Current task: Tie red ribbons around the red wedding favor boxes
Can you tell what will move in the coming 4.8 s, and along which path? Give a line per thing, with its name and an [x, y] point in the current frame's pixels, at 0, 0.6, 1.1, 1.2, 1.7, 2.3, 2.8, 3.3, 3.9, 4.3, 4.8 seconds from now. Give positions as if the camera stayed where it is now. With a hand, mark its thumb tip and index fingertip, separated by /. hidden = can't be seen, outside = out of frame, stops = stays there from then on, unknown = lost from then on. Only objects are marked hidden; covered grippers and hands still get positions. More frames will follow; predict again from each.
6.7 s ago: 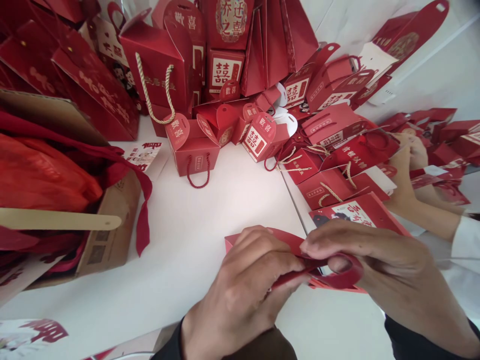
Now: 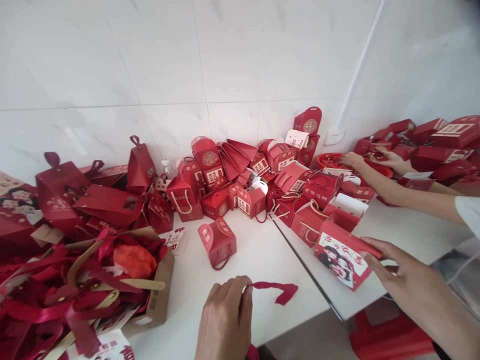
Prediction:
small red favor box with cord handles: [217, 241] [217, 241] [217, 241] [217, 241] [219, 239] [226, 290] [227, 288] [224, 291] [221, 292] stops
red favor box with cartoon couple: [343, 255] [268, 215] stops
red satin ribbon: [270, 286] [255, 283] [290, 275] [291, 279] [291, 262] [250, 274] [277, 291] [268, 299] [261, 307] [260, 310] [257, 310]
left hand: [244, 285]/[251, 290] [225, 294]/[230, 299] unknown
right hand: [364, 251]/[360, 242] [277, 239]/[278, 244] [282, 239]/[271, 243] [284, 236]/[274, 240] [285, 206]/[282, 197] [248, 268]/[258, 287] [238, 266]/[255, 271] [224, 263]/[218, 261] [218, 279]/[221, 287] [215, 277]/[217, 287] [207, 276]/[207, 281]

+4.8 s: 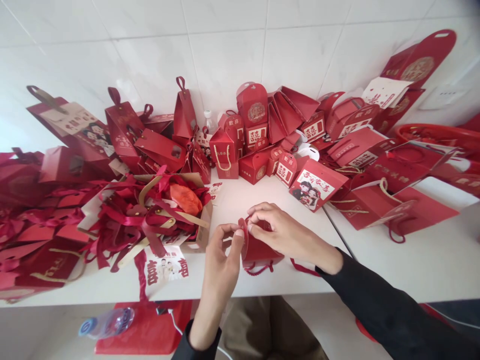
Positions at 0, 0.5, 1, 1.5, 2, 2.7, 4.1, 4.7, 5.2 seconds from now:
small red favor box with cord handles: [261, 244] [261, 241] [261, 241] [271, 247] [276, 256] [272, 255] [274, 258] [283, 260] [283, 260]
red satin ribbon: [300, 267] [210, 229] [217, 232] [274, 228] [269, 232] [283, 266] [274, 247] [282, 241] [284, 240]
left hand: [241, 228]/[242, 231] [149, 227]/[146, 228] [236, 232]/[239, 225] [269, 227]/[271, 245] [272, 230]/[270, 250] [269, 243]/[280, 238] [233, 238]/[243, 239] [270, 233]/[272, 251] [273, 234]/[274, 229]
right hand: [248, 225]/[248, 230] [275, 236]/[272, 211] [285, 235]/[286, 241] [296, 223]/[285, 213] [280, 224]/[261, 209] [288, 226]/[273, 226] [305, 239]/[304, 241] [304, 230]/[294, 229] [301, 236]/[292, 237]

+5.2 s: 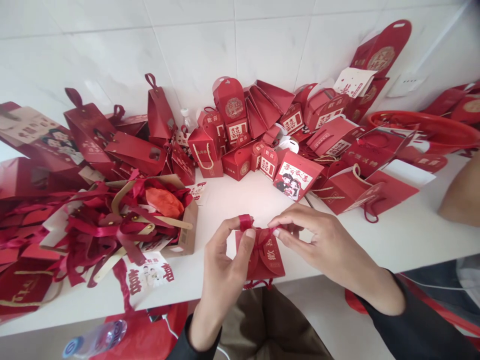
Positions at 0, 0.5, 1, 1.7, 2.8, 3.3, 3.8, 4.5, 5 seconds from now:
red satin ribbon: [261, 234] [261, 235] [250, 234] [251, 232] [256, 233] [258, 239] [262, 242] [265, 239] [264, 244]
left hand: [250, 230]/[252, 224] [249, 232]/[252, 218] [226, 236]/[231, 232] [247, 237]/[252, 246] [261, 234]/[263, 254] [257, 234]/[265, 240] [259, 240]/[261, 240] [261, 241]/[261, 240] [252, 244]/[258, 235]
right hand: [277, 228]/[269, 230] [280, 231]/[265, 229] [257, 234]/[257, 241] [276, 234]/[271, 237] [266, 231]/[253, 228] [265, 244]/[262, 245] [269, 248]/[265, 247] [269, 242]/[266, 244] [270, 248]/[260, 241]

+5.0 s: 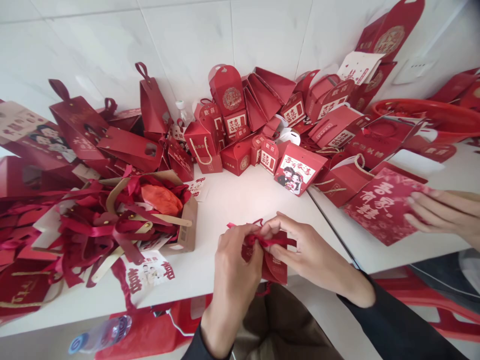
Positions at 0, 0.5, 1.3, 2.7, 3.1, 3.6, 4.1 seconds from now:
red satin ribbon: [265, 240] [257, 233] [262, 233] [265, 241] stops
left hand: [253, 241]/[260, 231] [251, 240]/[252, 232] [253, 235]/[240, 210] [240, 246]/[240, 242] [248, 251]/[250, 252] [234, 245]/[230, 242] [244, 252]/[247, 257]
right hand: [271, 244]/[261, 237] [266, 234]/[262, 240] [271, 231]/[268, 240] [286, 230]/[279, 235] [283, 236]/[275, 233] [283, 236]/[278, 237] [280, 236]/[277, 237]

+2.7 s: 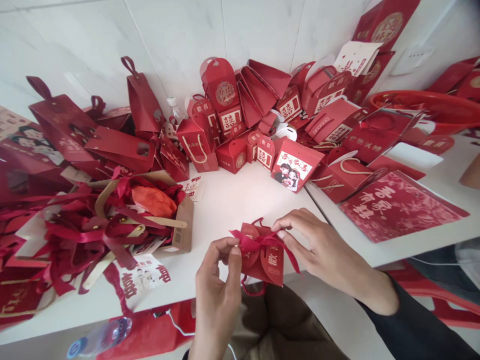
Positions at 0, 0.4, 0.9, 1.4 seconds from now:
left hand: [235, 247]/[236, 243] [244, 252]/[246, 253] [229, 247]/[225, 244] [240, 254]/[243, 258]

